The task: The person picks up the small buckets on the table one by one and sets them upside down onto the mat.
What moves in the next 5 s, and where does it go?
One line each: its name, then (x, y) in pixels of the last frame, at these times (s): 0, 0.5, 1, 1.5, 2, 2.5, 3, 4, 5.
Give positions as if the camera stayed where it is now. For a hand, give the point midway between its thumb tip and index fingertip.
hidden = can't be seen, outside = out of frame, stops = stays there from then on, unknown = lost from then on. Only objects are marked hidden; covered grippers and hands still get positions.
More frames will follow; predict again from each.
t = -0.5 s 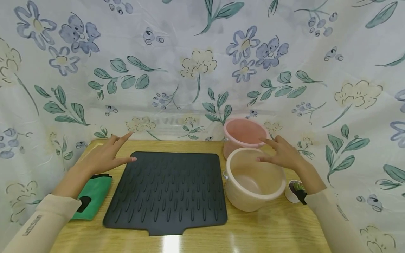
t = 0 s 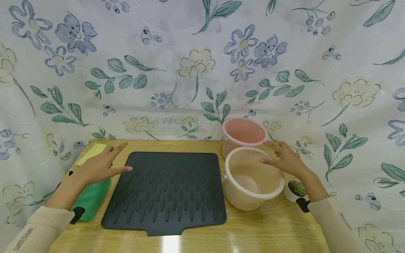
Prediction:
left hand: (125, 154) (123, 161) (123, 167) (123, 174) (121, 184) (122, 194) (120, 198) (120, 202) (120, 201)
right hand: (258, 151) (262, 154) (270, 161) (271, 164) (273, 164) (271, 164) (271, 163) (272, 166) (275, 170)

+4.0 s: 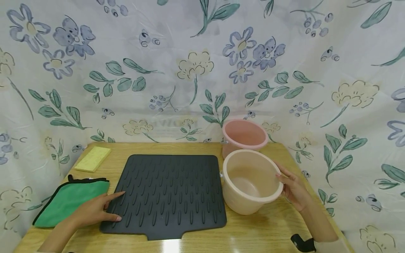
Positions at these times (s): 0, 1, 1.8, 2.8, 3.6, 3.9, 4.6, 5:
beige plastic bucket: (251, 182) (251, 184) (241, 179) (227, 174) (216, 172) (209, 173) (199, 177) (195, 176)
left hand: (119, 205) (119, 205) (119, 205) (119, 205) (119, 205) (119, 204) (119, 203) (122, 191)
right hand: (272, 168) (274, 172) (266, 171) (253, 169) (242, 169) (236, 171) (227, 178) (223, 178)

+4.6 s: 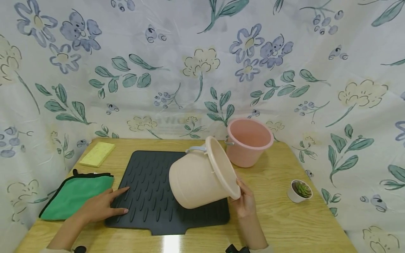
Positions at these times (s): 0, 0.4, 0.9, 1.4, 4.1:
beige plastic bucket: (204, 174) (200, 174) (199, 171) (198, 169) (180, 174)
left hand: (124, 199) (127, 187) (144, 180) (149, 173) (149, 161)
right hand: (231, 176) (228, 176) (227, 175) (226, 174) (209, 176)

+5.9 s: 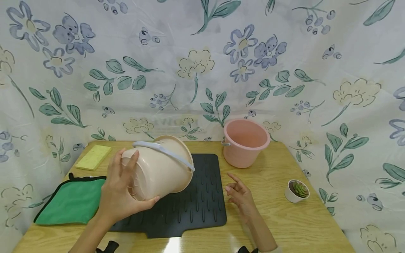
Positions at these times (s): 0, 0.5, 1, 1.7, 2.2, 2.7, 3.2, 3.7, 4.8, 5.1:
beige plastic bucket: (157, 169) (144, 170) (134, 175) (127, 178) (125, 180) (128, 180) (132, 178) stops
left hand: (142, 175) (133, 175) (124, 180) (119, 179) (119, 180) (122, 178) (129, 170) (136, 163) (143, 158) unknown
right hand: (224, 180) (229, 180) (232, 180) (240, 177) (248, 173) (251, 172) (251, 172) (250, 171) (262, 154) (263, 151)

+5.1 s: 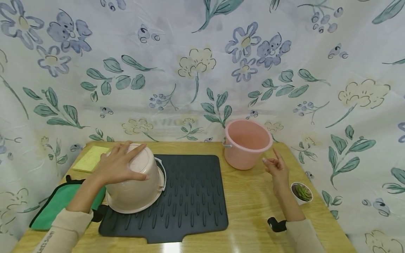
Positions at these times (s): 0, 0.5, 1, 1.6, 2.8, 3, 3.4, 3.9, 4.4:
pink plastic bucket: (247, 144) (247, 144) (247, 144) (246, 144) (255, 150) (255, 151) (255, 152) (253, 153) (251, 154)
right hand: (266, 153) (269, 147) (268, 142) (266, 141) (274, 150) (275, 152) (276, 154) (274, 157) (274, 160)

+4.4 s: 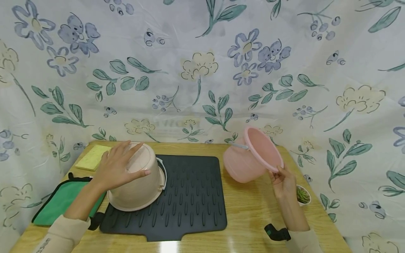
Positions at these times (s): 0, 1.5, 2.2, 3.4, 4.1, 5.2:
pink plastic bucket: (251, 155) (244, 164) (241, 169) (234, 173) (228, 172) (224, 172)
left hand: (141, 157) (155, 172) (163, 178) (176, 186) (179, 181) (182, 178)
right hand: (274, 161) (270, 172) (268, 180) (263, 186) (256, 187) (248, 195)

